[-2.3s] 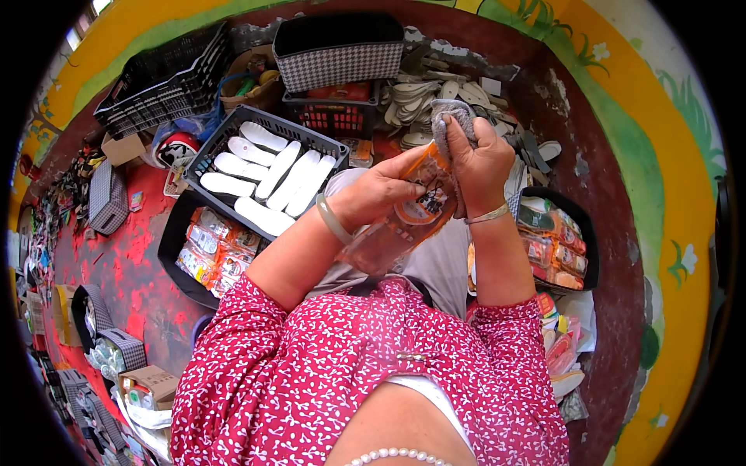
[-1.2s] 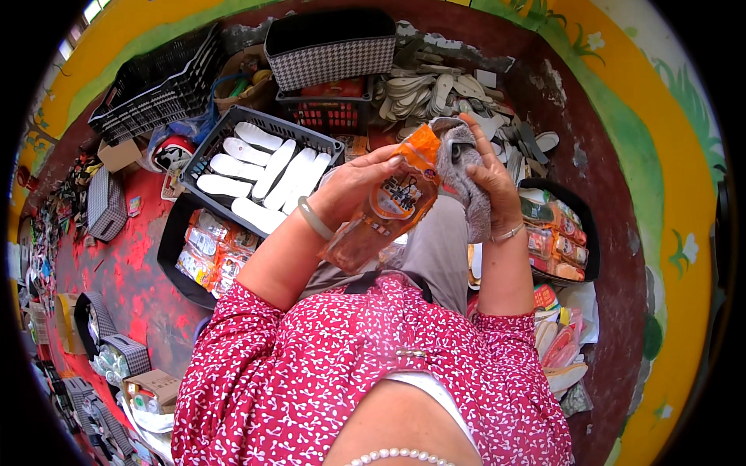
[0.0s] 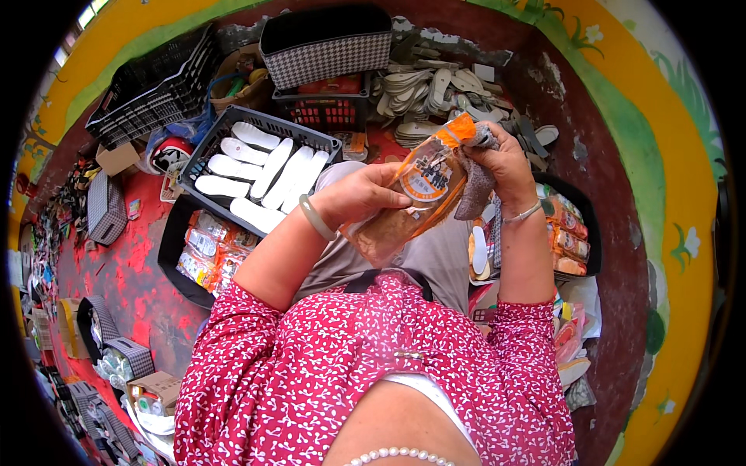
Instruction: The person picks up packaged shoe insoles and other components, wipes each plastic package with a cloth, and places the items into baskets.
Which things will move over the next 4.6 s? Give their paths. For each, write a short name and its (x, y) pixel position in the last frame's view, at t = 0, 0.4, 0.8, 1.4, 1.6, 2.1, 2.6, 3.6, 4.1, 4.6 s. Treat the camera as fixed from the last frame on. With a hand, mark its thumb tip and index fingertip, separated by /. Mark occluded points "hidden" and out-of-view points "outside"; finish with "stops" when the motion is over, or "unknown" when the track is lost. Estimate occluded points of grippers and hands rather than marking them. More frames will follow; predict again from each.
orange packaged insoles: (410, 196) (411, 197) (383, 159) (379, 143) (364, 139) (345, 113) (375, 137) (394, 152) (398, 185) (396, 180)
grey cloth: (477, 175) (481, 174) (506, 127) (381, 169) (367, 192) (404, 244) (397, 220) (380, 170) (469, 145) (404, 196)
left hand: (413, 200)/(432, 177) (407, 197)/(426, 177) (382, 170)/(394, 145) (372, 142)/(383, 135) (357, 134)/(371, 127) (335, 112)/(345, 97) (331, 116)/(369, 109) (383, 148)/(410, 147) (393, 170)/(414, 157) (399, 197)/(416, 147)
right hand: (467, 146)/(467, 133) (475, 146)/(474, 128) (516, 112)/(519, 92) (391, 178)/(377, 148) (388, 210)/(366, 183) (405, 185)/(386, 181) (418, 182)/(420, 155) (385, 191)/(377, 165) (478, 129)/(475, 118) (396, 192)/(412, 138)

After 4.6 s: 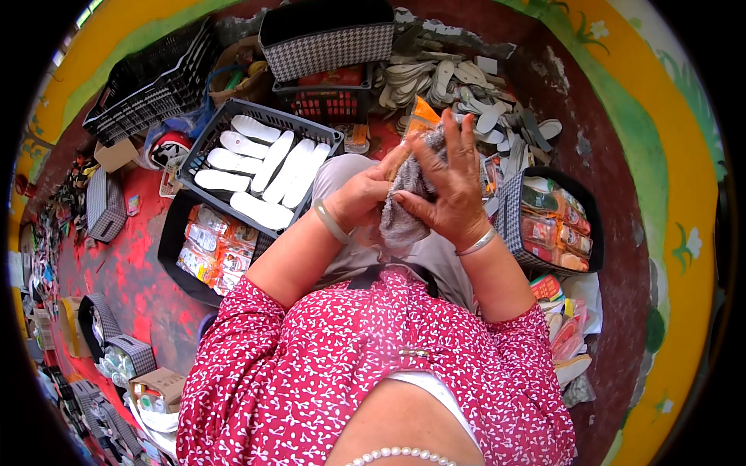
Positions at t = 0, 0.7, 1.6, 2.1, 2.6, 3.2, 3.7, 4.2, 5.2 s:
orange packaged insoles: (402, 175) (393, 209) (396, 189) (396, 197) (401, 196) (396, 157) (364, 139) (319, 123) (358, 105)
grey cloth: (410, 192) (439, 190) (520, 157) (443, 187) (465, 161) (397, 146) (385, 193) (459, 158) (412, 178)
left hand: (405, 192)/(423, 141) (399, 217)/(435, 160) (379, 205)/(408, 148) (382, 213)/(419, 173) (401, 194)/(424, 179) (387, 128)/(409, 125) (339, 115)/(368, 110) (294, 109)/(313, 89) (358, 116)/(374, 96)
right hand: (402, 187)/(419, 133) (436, 165)/(441, 147) (547, 135)/(520, 120) (458, 166)/(444, 136) (475, 134)/(477, 125) (395, 157)/(393, 122) (398, 215)/(373, 202) (510, 131)/(473, 120) (405, 173)/(397, 158)

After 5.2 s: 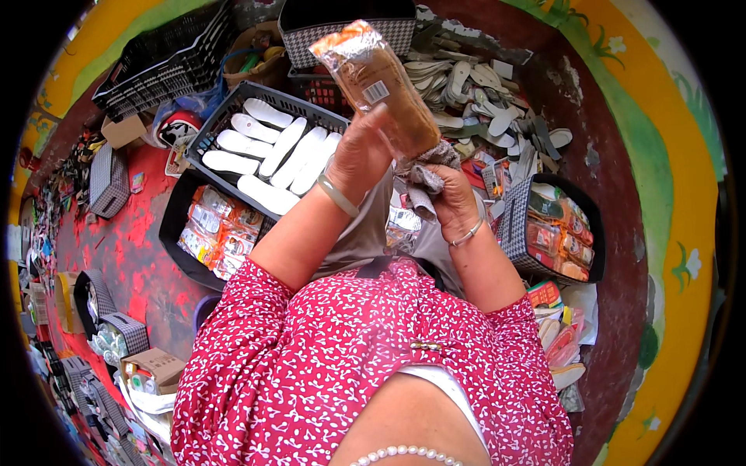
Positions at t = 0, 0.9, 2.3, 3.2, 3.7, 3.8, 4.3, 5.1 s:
orange packaged insoles: (379, 96) (353, 90) (427, 144) (448, 138) (421, 157) (420, 160) (378, 120) (324, 91)
grey cloth: (425, 172) (424, 170) (491, 150) (458, 187) (452, 188) (450, 189) (463, 199) (438, 206)
left hand: (379, 106)/(396, 88) (380, 102)/(383, 82) (405, 188)/(428, 131) (428, 168)/(429, 121) (418, 159)/(435, 150) (419, 164)/(433, 154) (378, 115)/(387, 106) (326, 86)/(326, 74)
right hand: (420, 167)/(412, 151) (413, 166)/(408, 146) (497, 140)/(497, 125) (460, 147)/(448, 155) (443, 152)/(433, 157) (440, 153)/(432, 159) (448, 168)/(439, 153) (436, 157)/(425, 151)

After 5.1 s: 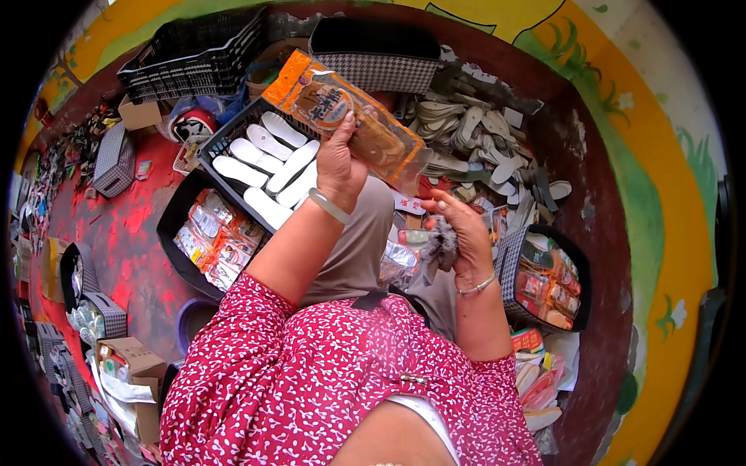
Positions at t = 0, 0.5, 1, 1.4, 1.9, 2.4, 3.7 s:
orange packaged insoles: (347, 121) (393, 145) (415, 168) (425, 187) (559, 232) (534, 305) (529, 298)
grey cloth: (438, 247) (426, 235) (449, 250) (447, 265) (550, 298) (559, 334) hidden
left hand: (350, 118)/(352, 105) (399, 151)/(403, 137) (381, 137)/(393, 128) (390, 144)/(405, 138) (378, 133)/(400, 139) (384, 146)/(400, 155) (375, 149)/(387, 156)
right hand: (442, 201)/(433, 193) (438, 192)/(431, 185) (451, 211)/(444, 207) (452, 232)/(447, 222) (562, 275)/(560, 272) (557, 321)/(558, 317) (528, 305)/(525, 303)

